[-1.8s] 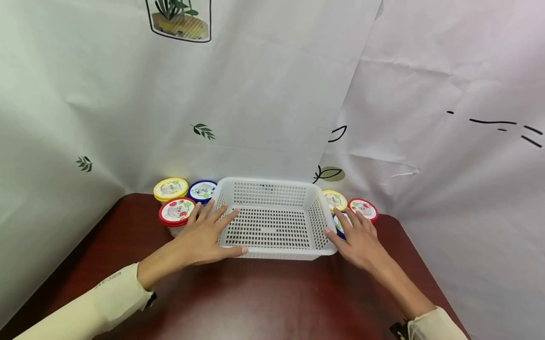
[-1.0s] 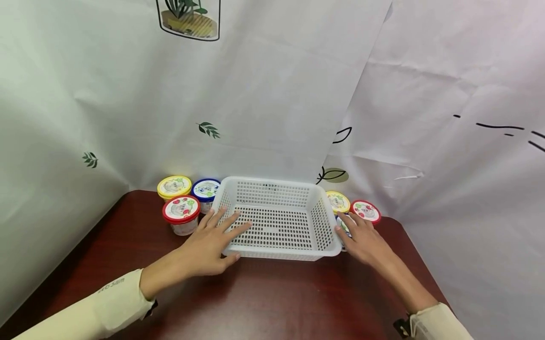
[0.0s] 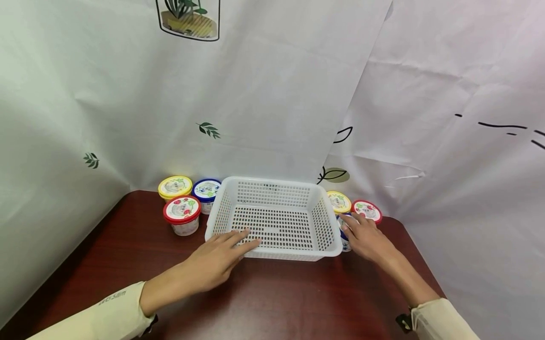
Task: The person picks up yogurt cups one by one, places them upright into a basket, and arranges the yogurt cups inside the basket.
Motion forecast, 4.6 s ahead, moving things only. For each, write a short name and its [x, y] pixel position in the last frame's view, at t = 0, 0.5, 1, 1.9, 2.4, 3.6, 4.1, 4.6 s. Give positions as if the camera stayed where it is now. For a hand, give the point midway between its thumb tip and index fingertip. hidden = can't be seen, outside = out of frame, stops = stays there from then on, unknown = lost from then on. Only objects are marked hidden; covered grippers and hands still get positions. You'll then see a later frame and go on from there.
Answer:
yogurt cup with blue lid: [345, 233] [345, 233] [345, 233] [349, 236] [349, 237] [354, 243] [360, 237] [362, 232]
right hand: [339, 224] [337, 227] [334, 229] [338, 234] [337, 236] [342, 244] [352, 239] [355, 233]

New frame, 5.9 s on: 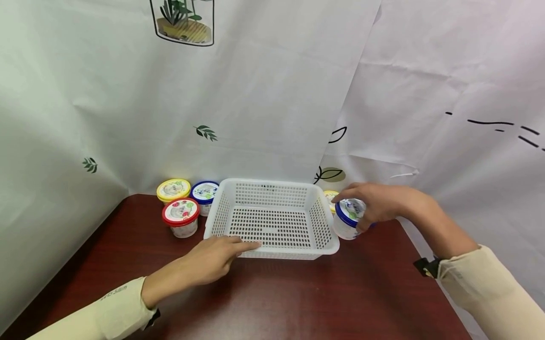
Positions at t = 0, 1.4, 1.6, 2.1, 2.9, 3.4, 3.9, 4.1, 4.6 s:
yogurt cup with blue lid: [350, 218] [323, 219] [317, 222] [309, 227] [305, 233] stops
right hand: [344, 221] [316, 218] [310, 222] [302, 229] [297, 237] stops

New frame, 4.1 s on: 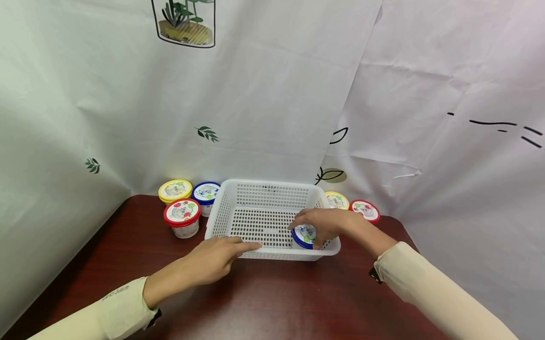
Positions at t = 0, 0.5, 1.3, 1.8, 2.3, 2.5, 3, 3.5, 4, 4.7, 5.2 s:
right hand: [298, 243] [298, 240] [308, 232] [318, 222] [330, 217] [334, 219] [345, 215] [353, 216] stops

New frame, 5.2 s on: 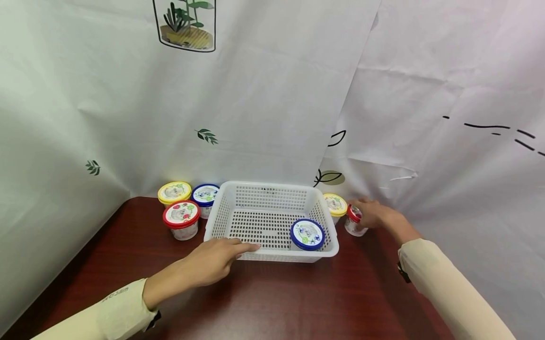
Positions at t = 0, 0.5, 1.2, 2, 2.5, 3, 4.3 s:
yogurt cup with red lid: [358, 220] [359, 221] [366, 214] [363, 196] [352, 195] [337, 197] [316, 199]
right hand: [351, 219] [352, 219] [359, 211] [357, 193] [343, 194] [329, 195] [305, 199]

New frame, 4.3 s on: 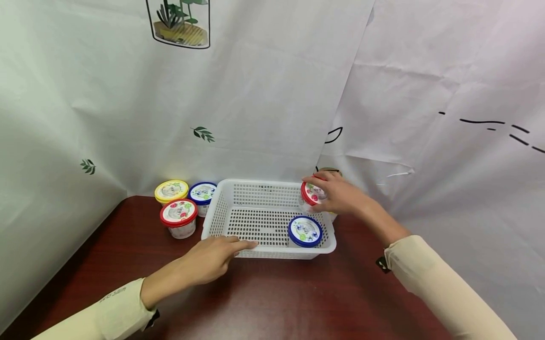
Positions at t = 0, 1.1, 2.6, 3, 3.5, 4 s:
yogurt cup with red lid: [313, 196] [307, 200] [300, 202] stops
right hand: [303, 196] [296, 199] [289, 201] stops

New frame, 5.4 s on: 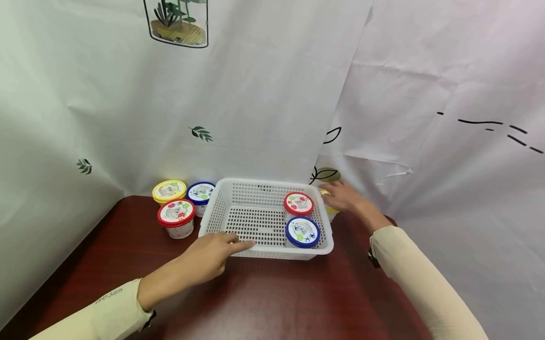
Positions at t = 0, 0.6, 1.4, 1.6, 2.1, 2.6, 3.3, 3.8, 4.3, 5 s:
yogurt cup with yellow lid: [330, 207] [328, 205] [332, 209] [333, 210] [339, 217] [344, 221] [348, 216] [347, 215] [346, 208] [334, 202]
right hand: [319, 190] [322, 205] [319, 207] [320, 207] [329, 214] [336, 220] [341, 214] [337, 213] [338, 207] [326, 203]

